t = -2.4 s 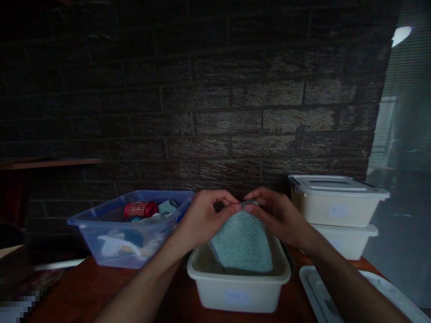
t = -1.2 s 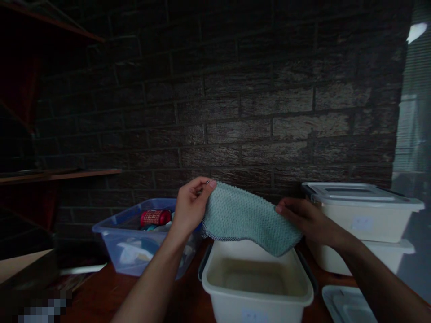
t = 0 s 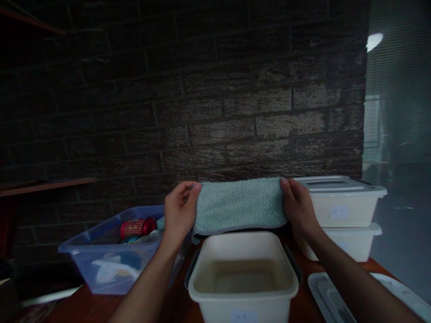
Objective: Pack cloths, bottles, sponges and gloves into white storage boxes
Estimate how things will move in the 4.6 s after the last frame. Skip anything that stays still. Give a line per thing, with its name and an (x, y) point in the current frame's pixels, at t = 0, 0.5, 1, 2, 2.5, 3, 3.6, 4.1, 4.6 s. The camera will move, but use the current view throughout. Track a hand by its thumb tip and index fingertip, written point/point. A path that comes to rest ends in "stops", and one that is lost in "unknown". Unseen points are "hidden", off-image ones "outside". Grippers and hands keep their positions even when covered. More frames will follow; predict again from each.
green knitted cloth: (239, 205) (241, 204) (244, 204) (248, 206) stops

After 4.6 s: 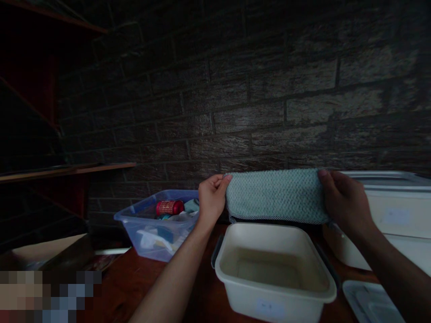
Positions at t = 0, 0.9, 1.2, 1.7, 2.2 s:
green knitted cloth: (275, 196) (272, 200) (272, 210) (265, 210) (270, 246)
left hand: (231, 177)/(232, 180) (231, 181)/(232, 186) (236, 189)/(238, 195) (232, 188)/(231, 194) (244, 210)/(244, 216)
right hand: (321, 173)/(323, 189) (313, 179)/(320, 195) (308, 187)/(309, 200) (310, 193)/(311, 208) (298, 213)/(297, 221)

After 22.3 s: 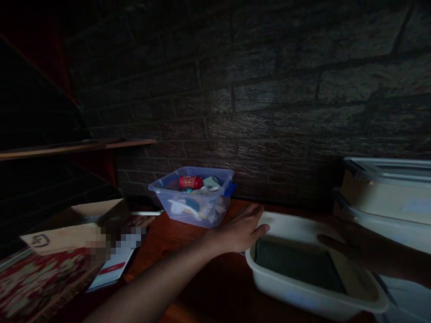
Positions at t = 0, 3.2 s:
small light blue bottle: (189, 190) (186, 171)
left hand: (271, 227)/(268, 210) (173, 173)/(175, 168)
right hand: (321, 237)/(311, 216) (202, 186)/(206, 186)

